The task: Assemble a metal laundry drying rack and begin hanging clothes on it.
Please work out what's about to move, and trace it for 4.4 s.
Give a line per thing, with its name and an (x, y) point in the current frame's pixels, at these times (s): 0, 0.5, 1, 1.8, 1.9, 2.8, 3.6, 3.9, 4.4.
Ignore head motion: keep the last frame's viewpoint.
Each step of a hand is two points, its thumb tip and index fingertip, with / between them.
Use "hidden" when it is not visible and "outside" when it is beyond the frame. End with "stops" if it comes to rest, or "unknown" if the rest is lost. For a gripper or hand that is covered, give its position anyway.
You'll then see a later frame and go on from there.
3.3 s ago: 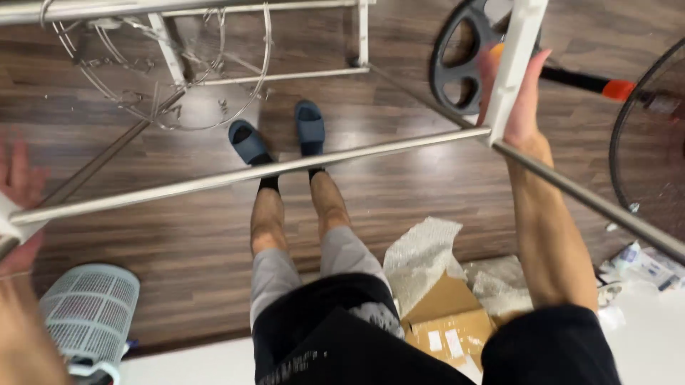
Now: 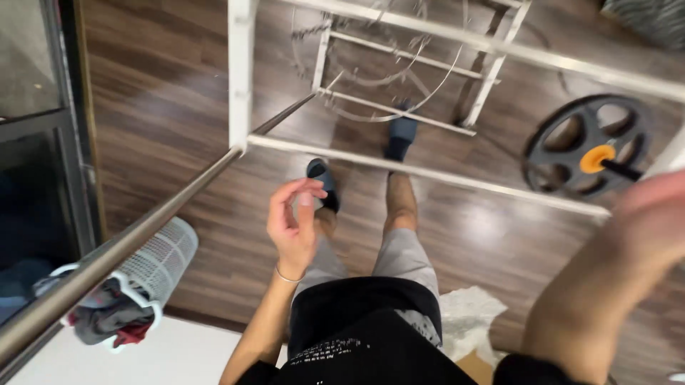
metal laundry drying rack with white side brackets: (412, 118) (412, 118) (412, 118) (401, 107) (401, 105) (401, 75) stops
left hand: (307, 198)/(301, 183) (309, 168)/(304, 155) (319, 111)/(315, 103) (310, 97)/(304, 93) (309, 98)/(304, 95) (427, 134)/(433, 120) (426, 125)/(432, 119) (429, 118)/(435, 112) (431, 119)/(437, 113)
right hand: (630, 345)/(636, 329) (371, 192)/(370, 186) (381, 108)/(382, 96) (400, 126)/(406, 114) (420, 120)/(423, 112) (469, 128)/(478, 122) (482, 129)/(490, 124) stops

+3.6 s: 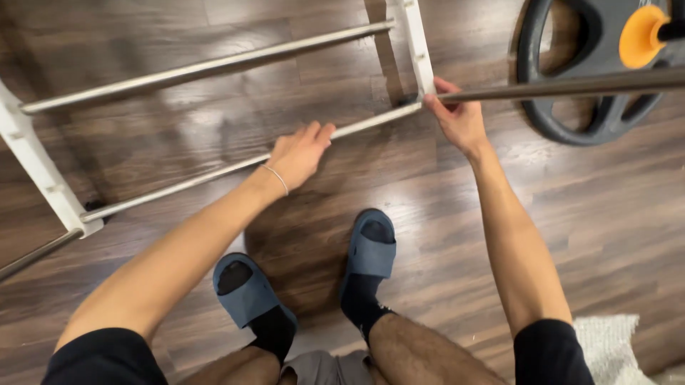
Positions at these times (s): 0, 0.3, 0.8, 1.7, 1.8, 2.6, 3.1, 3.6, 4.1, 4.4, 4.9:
metal laundry drying rack with white side brackets: (214, 91) (214, 87) (213, 83) (249, 67) (233, 74) (206, 57) (214, 49) (209, 62) (224, 67) (224, 70) (232, 91)
left hand: (326, 150)/(330, 133) (324, 135)/(327, 118) (326, 135)/(331, 118) (142, 245)/(123, 239) (116, 245)/(69, 235) (79, 207)/(52, 190) (95, 213)/(94, 226) (297, 37)/outside (309, 40)/(314, 23) (304, 42)/(305, 26) (302, 60)/(301, 43)
right hand: (427, 95)/(435, 79) (426, 98)/(434, 79) (423, 105)/(432, 81) (420, 117)/(418, 82) (433, 121)/(425, 88) (448, 47)/(402, 54) (468, 98)/(450, 106) (377, 23)/outside (394, 15)/outside (392, 19)/outside (387, 22)/outside

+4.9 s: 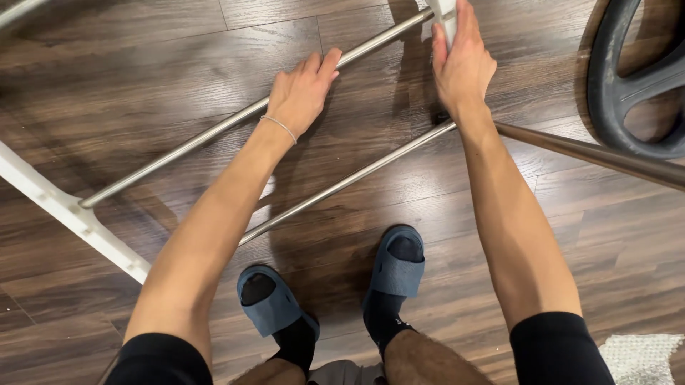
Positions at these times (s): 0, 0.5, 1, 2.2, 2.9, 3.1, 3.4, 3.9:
metal laundry drying rack with white side brackets: (257, 109) (258, 120) (267, 128) (259, 129) (272, 125) (273, 138) (273, 151) (267, 142)
left hand: (336, 74)/(335, 55) (411, 106)/(412, 74) (421, 38)/(415, 13) (405, 27)/(396, 17) (164, 172)/(163, 171) outside/(25, 241) (38, 270)/(116, 239) (17, 219)/(93, 201)
right hand: (439, 27)/outside (466, 148)/(485, 143) (428, 53)/(441, 11) (421, 37)/(435, 8) (417, 29)/(425, 27) (404, 6)/(403, 16) (406, 3)/(403, 30) (419, 9)/(410, 35)

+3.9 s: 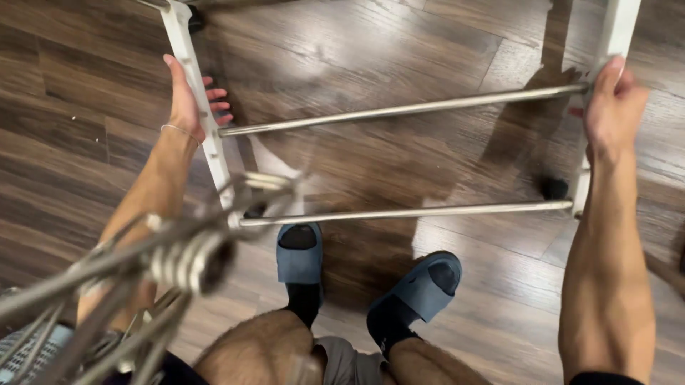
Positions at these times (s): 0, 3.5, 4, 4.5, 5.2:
metal laundry drying rack with white side brackets: (401, 110) (421, 87) (421, 87) (421, 87) (457, 95)

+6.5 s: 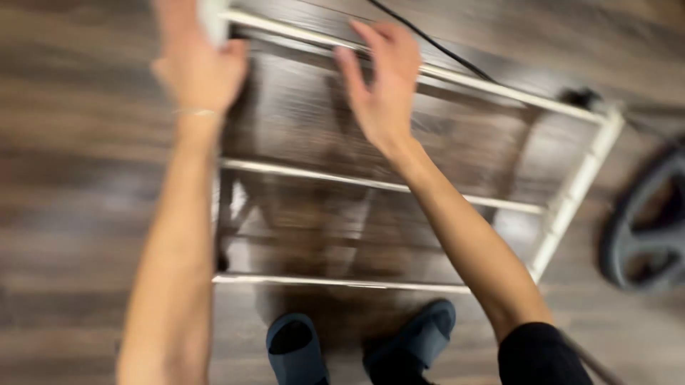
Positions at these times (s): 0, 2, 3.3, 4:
metal laundry drying rack with white side brackets: (385, 185) (383, 173) (338, 167) (306, 141)
right hand: (335, 62)/(350, 28) (609, 195)/(550, 190) (531, 224)/(520, 230) (549, 128)/(481, 133)

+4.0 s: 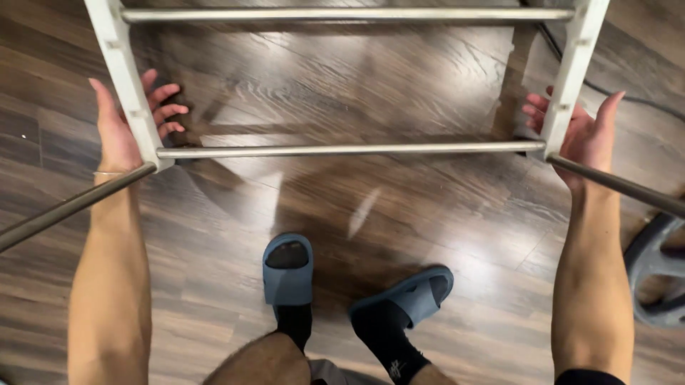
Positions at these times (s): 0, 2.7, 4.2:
metal laundry drying rack with white side brackets: (351, 64) outside hidden
left hand: (87, 85)/(157, 72) outside unknown
right hand: (630, 92)/(544, 92) outside unknown

